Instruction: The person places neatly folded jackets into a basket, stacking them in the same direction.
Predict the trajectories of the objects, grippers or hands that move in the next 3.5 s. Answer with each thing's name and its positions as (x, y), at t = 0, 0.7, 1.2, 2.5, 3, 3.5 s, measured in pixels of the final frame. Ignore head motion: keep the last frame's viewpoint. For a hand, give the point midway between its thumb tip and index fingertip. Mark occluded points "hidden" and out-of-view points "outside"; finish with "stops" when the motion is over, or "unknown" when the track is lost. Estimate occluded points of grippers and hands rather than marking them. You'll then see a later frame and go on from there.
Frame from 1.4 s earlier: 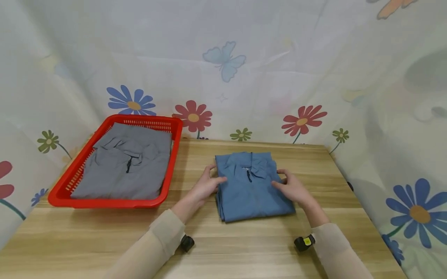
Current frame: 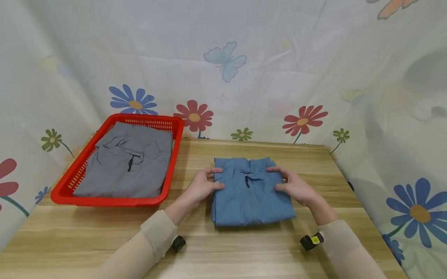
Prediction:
folded blue jacket: (251, 192) (242, 180) (232, 170) (179, 149) (157, 150) (143, 152)
left hand: (219, 176) (210, 162) (200, 151) (150, 132) (131, 133) (120, 135)
right hand: (264, 178) (259, 167) (252, 158) (204, 137) (186, 137) (173, 141)

